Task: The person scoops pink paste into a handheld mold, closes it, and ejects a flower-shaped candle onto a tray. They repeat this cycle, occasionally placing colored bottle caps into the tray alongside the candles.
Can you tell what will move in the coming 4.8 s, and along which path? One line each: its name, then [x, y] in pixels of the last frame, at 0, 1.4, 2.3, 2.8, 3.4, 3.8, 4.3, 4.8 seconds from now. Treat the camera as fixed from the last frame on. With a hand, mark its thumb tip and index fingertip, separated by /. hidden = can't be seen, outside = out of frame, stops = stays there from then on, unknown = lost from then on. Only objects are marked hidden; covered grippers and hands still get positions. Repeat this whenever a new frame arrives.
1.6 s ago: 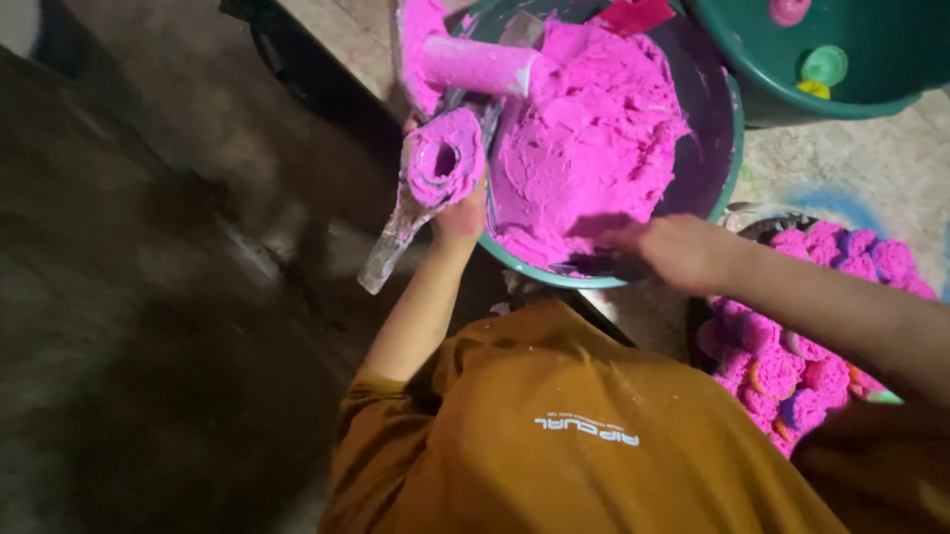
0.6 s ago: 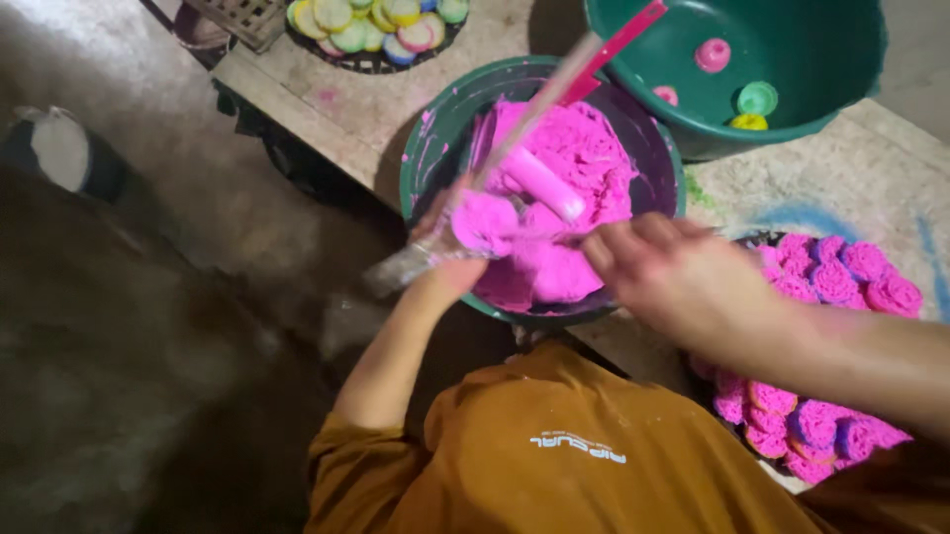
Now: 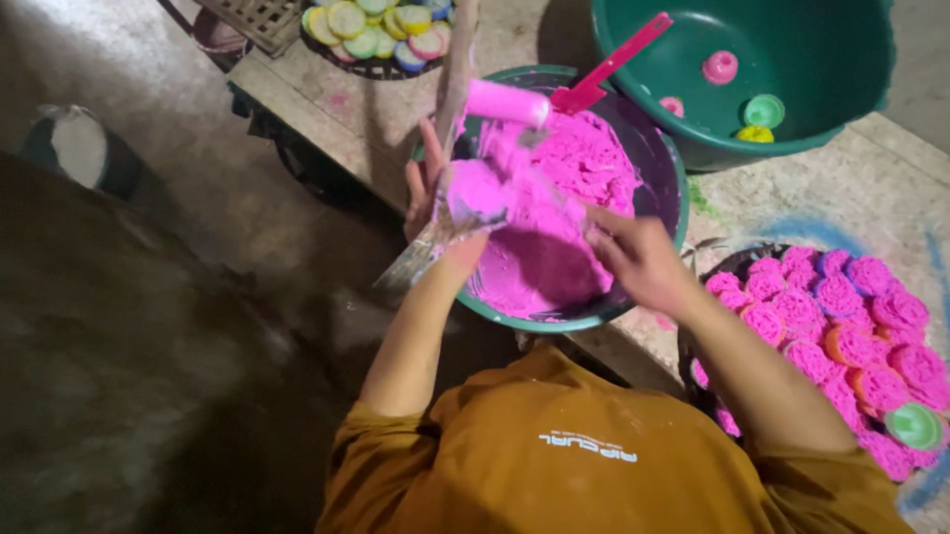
wooden hand press with brass nozzle: [472, 190] [502, 206] [431, 201] [463, 188] [522, 175] [808, 396] outside outside
wooden-handled spreading knife: [561, 200] [552, 216] [537, 211] [539, 187] [537, 247] stops
left hand: [496, 190]/[436, 121] [510, 212]/[494, 152] [469, 198]/[431, 156] [473, 181]/[428, 123] [512, 229]/[528, 218] [753, 405]/[769, 356] outside outside
right hand: [585, 247]/[571, 215] [591, 239]/[559, 219] [595, 251]/[570, 202] [571, 235]/[554, 205] [618, 222]/[641, 137] outside outside outside

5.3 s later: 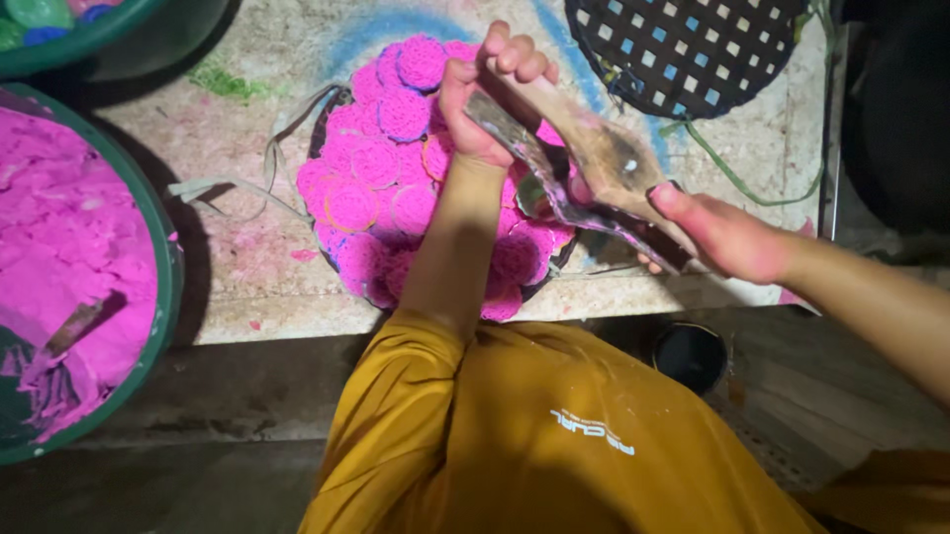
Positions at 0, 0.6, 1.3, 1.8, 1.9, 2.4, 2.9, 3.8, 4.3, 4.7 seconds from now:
wooden hand press with brass nozzle: [597, 178] [584, 176] [608, 146] [622, 139] [619, 147] [681, 140] [709, 223] [707, 177] [670, 167] [670, 167]
left hand: [469, 68]/[491, 53] [464, 48]/[485, 48] [488, 10]/[514, 27] [500, 3]/[549, 35] [509, 47]/[554, 87] [531, 180]/[536, 129] [473, 171]/[482, 159] [239, 274]/[236, 253] [154, 115]/[160, 106] outside
right hand: [663, 189]/[640, 253] [637, 194]/[625, 249] [657, 174]/[662, 230] [685, 178]/[665, 229] [686, 189]/[661, 229] [744, 228]/[668, 213] [753, 307]/[686, 264] [685, 231]/[756, 216] [601, 209]/[623, 155] [645, 162]/[679, 108]

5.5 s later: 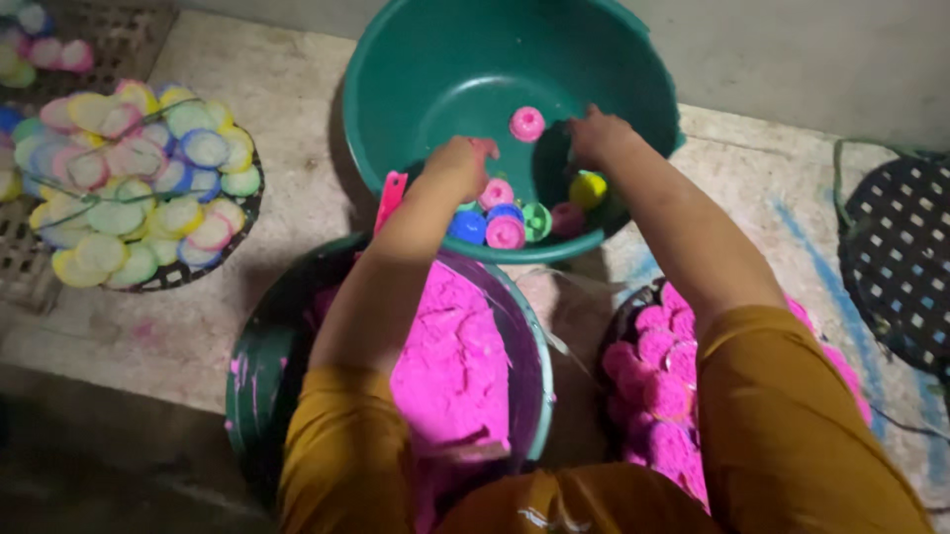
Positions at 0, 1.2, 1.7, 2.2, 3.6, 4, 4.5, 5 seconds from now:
light green plastic mold cup: [534, 221] [758, 264] [795, 342] stops
light green plastic mold cup: hidden [778, 257] [856, 344] hidden [867, 388] stops
blue plastic mold cup: [505, 217] hidden [715, 254] hidden [749, 369] stops
coral pink plastic mold cup: [505, 233] [512, 209] [699, 239] [773, 400] [819, 441] stops
pink plastic mold cup: [497, 194] [497, 194] [497, 194] [497, 194] [497, 194] [609, 101] [807, 491] [773, 470]
left hand: [482, 179]/[490, 162] [496, 225]/[513, 196] [693, 248]/[721, 221] [769, 428]/[825, 353] [519, 148]/[515, 137] [598, 127]/[601, 72] [766, 504]/[818, 454] [752, 492]/[786, 440]
right hand: [573, 173]/[572, 129] [749, 298]/[761, 233] [816, 365]/[869, 323] [824, 400]/[842, 377] [905, 527]/[923, 516] [914, 500]/[935, 487] outside outside

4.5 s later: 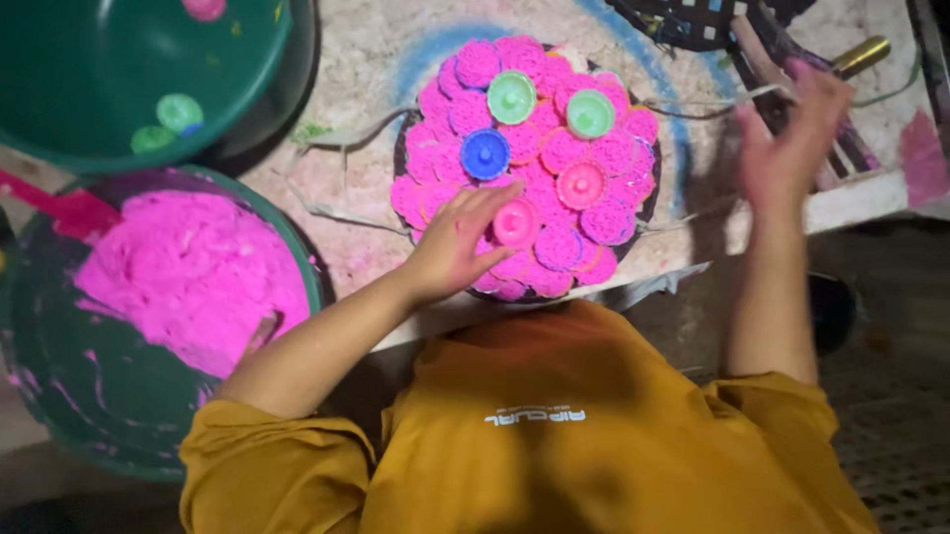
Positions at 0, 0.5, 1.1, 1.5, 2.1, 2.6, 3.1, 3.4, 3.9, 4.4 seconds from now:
wooden hand press with brass nozzle: [802, 86] [785, 84] [928, 83] [572, 187] [518, 168] [525, 159] [523, 156] [534, 145] [546, 122] [504, 319]
left hand: [512, 257]/[521, 187] [526, 255]/[515, 193] [547, 182]/[517, 93] [374, 153]/[444, 127] [357, 160]/[403, 153] [362, 139]/[413, 135] [363, 133]/[412, 132] [361, 119]/[415, 116] [459, 195]/[445, 163] [536, 343]/[531, 319]
right hand: [735, 124]/[790, 75] [772, 149]/[838, 106] [896, 153]/[880, 136] [639, 180]/[652, 235] [570, 173]/[610, 189] [577, 163]/[604, 172] [577, 160]/[604, 174] [586, 146]/[607, 160] [605, 134]/[622, 157] [613, 332]/[590, 253]

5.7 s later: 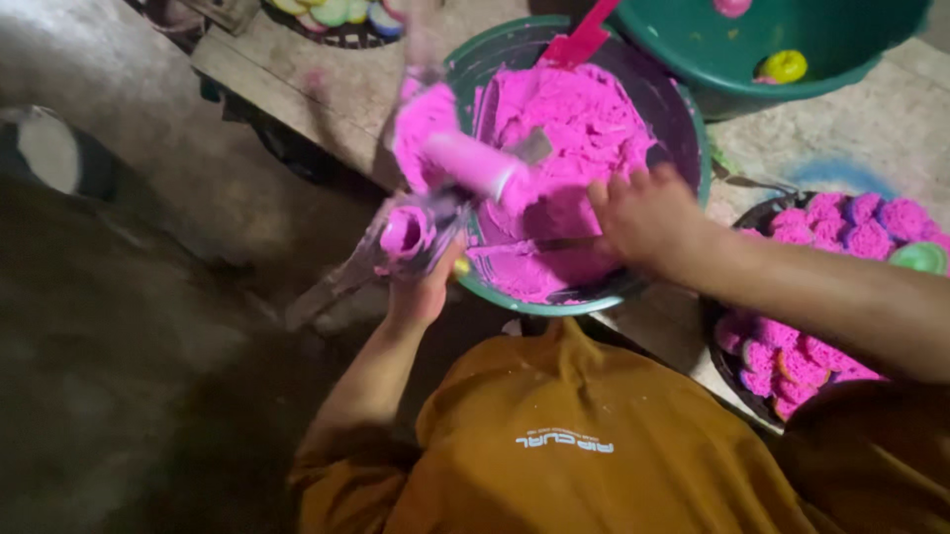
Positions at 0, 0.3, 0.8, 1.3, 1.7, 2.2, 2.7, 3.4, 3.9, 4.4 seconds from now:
wooden hand press with brass nozzle: [419, 220] [419, 222] [428, 215] [471, 202] [497, 213] [499, 204] [487, 209] [447, 148] [441, 101] [721, 256]
wooden-handled spreading knife: [549, 245] [539, 204] [575, 270] [643, 247] [544, 239] [525, 233] [522, 220] [529, 225] [531, 215] [576, 228]
left hand: [457, 247]/[464, 239] [451, 217]/[446, 205] [454, 211]/[443, 195] [465, 185]/[428, 144] [520, 209]/[522, 171] [512, 226]/[499, 158] [485, 203]/[479, 144] [471, 155]/[400, 79] [460, 128]/[391, 64] [674, 310]/[701, 283]
right hand: [595, 225]/[595, 185] [606, 225]/[573, 200] [630, 289]/[575, 260] [699, 277]/[663, 257] [588, 239]/[572, 215] [587, 244]/[587, 226] [575, 252]/[576, 232] [566, 256]/[548, 213] [565, 250]/[550, 206] outside/[869, 96]

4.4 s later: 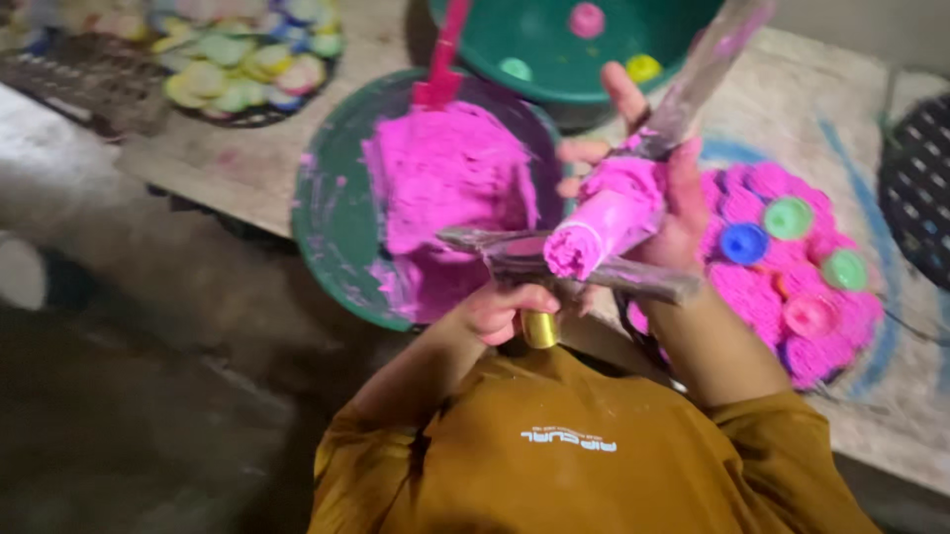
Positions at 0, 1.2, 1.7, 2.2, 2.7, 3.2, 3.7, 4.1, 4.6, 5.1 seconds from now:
wooden hand press with brass nozzle: [572, 245] [922, 274] [848, 245] [814, 221] [823, 219] [831, 209] [848, 214] [894, 215] [897, 241] [861, 215]
left hand: [552, 301]/[573, 272] [870, 294]/[918, 215] [744, 139]/[771, 139] [723, 127]/[743, 131] [733, 125]/[756, 127] [738, 107]/[767, 117] [760, 106]/[799, 126] [758, 233]/[774, 195] [816, 84]/[878, 103] [787, 100]/[797, 127]
right hand: [706, 155]/[634, 92] outside/[943, 320] [938, 287]/[881, 338] [877, 270]/[858, 300] [882, 266]/[870, 309] [882, 252]/[882, 305] [909, 259]/[883, 303] outside/[893, 287] outside/[901, 324] [912, 251]/[895, 290]

